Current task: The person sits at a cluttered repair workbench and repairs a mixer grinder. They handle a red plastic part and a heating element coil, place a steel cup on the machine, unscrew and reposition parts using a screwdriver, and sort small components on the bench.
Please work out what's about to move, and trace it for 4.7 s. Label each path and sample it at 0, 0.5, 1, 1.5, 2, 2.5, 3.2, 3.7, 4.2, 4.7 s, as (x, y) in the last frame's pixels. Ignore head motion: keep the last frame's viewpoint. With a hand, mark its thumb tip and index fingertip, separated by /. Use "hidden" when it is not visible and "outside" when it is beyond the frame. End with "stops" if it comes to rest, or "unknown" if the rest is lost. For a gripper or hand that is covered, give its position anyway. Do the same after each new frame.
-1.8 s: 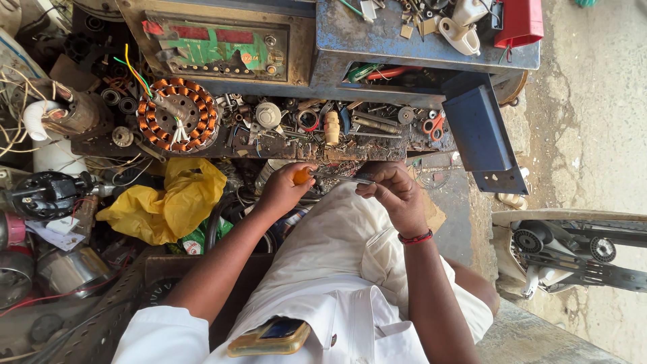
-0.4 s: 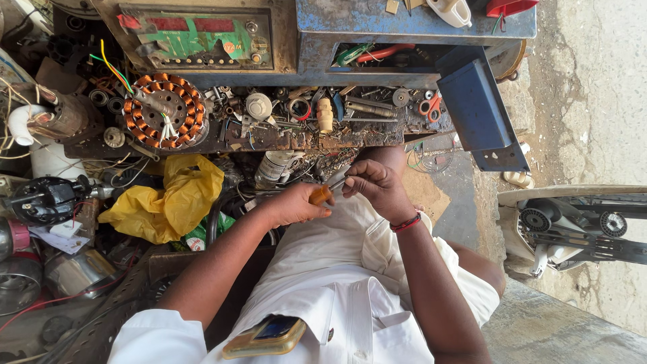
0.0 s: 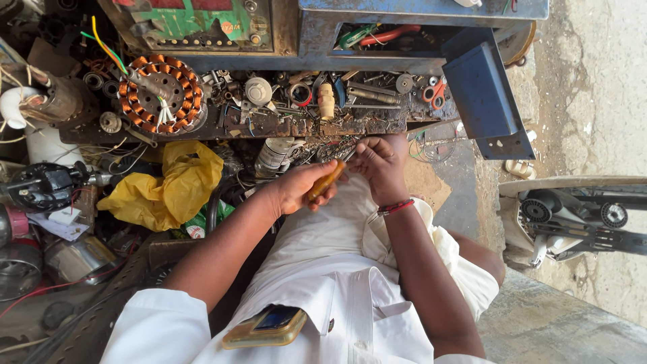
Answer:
orange screwdriver handle: (326, 181) (338, 180) (340, 185) (340, 178) (330, 177) (328, 178) (317, 159) (309, 151) (305, 140) (302, 141)
metal screwdriver shaft: (349, 157) (360, 154) (367, 159) (364, 167) (380, 164) (399, 162) (381, 170) (364, 176) (358, 181) (352, 185)
left hand: (333, 162)/(342, 182) (344, 157)/(352, 179) (348, 169)/(356, 182) (340, 184)/(348, 175) (338, 188)/(342, 172) (335, 189)/(339, 173) (309, 145)/(320, 145) (298, 139)/(311, 139) (293, 130)/(300, 124) (289, 129)/(301, 127)
right hand: (362, 146)/(360, 148) (373, 144)/(373, 147) (378, 154)/(371, 148) (368, 172)/(362, 163) (400, 165)/(397, 156) (428, 158)/(425, 149) (418, 166)/(417, 160) (384, 184)/(389, 177) (369, 201)/(382, 199) (359, 201)/(375, 203)

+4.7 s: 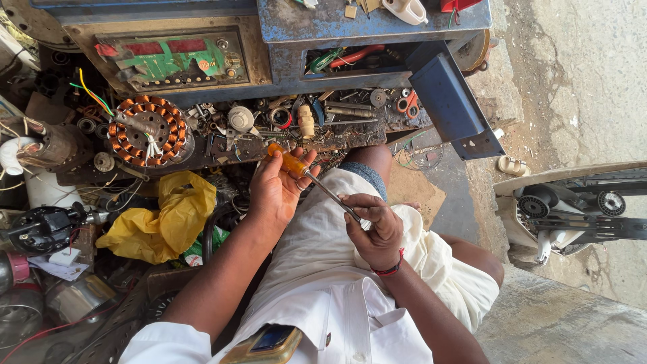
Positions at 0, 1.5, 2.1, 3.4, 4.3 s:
orange screwdriver handle: (288, 161) (278, 193) (282, 191) (301, 155) hidden
metal screwdriver shaft: (335, 198) (337, 101) (338, 95) stops
left hand: (275, 151)/(286, 148) (272, 181)/(275, 175) (278, 180)/(280, 175) (310, 159)/(305, 144) (332, 44)/(332, 27)
right hand: (347, 214)/(362, 213) (365, 96)/(364, 93) (393, 129)/(389, 123) (436, 184)/(435, 180) (428, 190)/(425, 187)

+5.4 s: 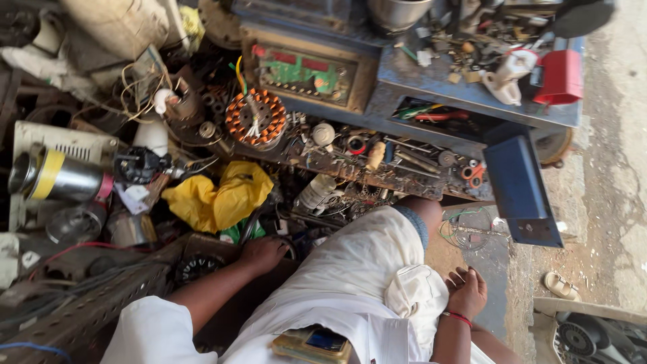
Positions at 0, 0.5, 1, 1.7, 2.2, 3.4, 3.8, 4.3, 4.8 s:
left hand: (290, 248)/(283, 247) (291, 255)/(282, 252) (292, 259)/(281, 260) (290, 263)/(279, 263) (291, 250)/(281, 253) (305, 245)/(296, 245) (301, 237)/(297, 226) (296, 230)/(290, 219) (297, 236)/(291, 227)
right hand: (474, 268)/(473, 265) (478, 275)/(474, 271) (479, 279)/(480, 274) (514, 290)/(508, 286) (522, 297)/(527, 291) (558, 326)/(540, 314) (539, 343)/(536, 337) (517, 337)/(518, 332) (511, 326)/(510, 319)

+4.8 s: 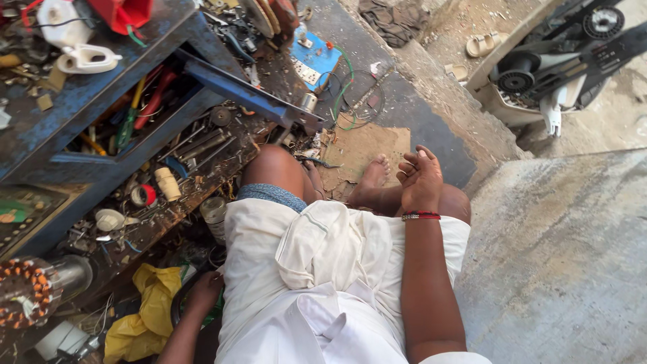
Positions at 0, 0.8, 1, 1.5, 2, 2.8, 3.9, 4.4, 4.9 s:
blue metal cabinet door: (251, 96) (251, 96) (257, 87) (205, 124) (147, 104) stops
left hand: (228, 269)/(222, 264) (235, 259)/(232, 254) (231, 251)/(229, 245) (228, 212)/(210, 189) (198, 189)/(170, 168) (194, 164)/(183, 155) (257, 296)/(259, 290) (189, 331)/(174, 330) outside
right hand: (424, 153)/(421, 147) (372, 134)/(378, 109) (344, 116)/(347, 88) (272, 197)/(263, 170) (274, 169)/(263, 151) (339, 141)/(335, 128) (439, 93)/(442, 77) unknown

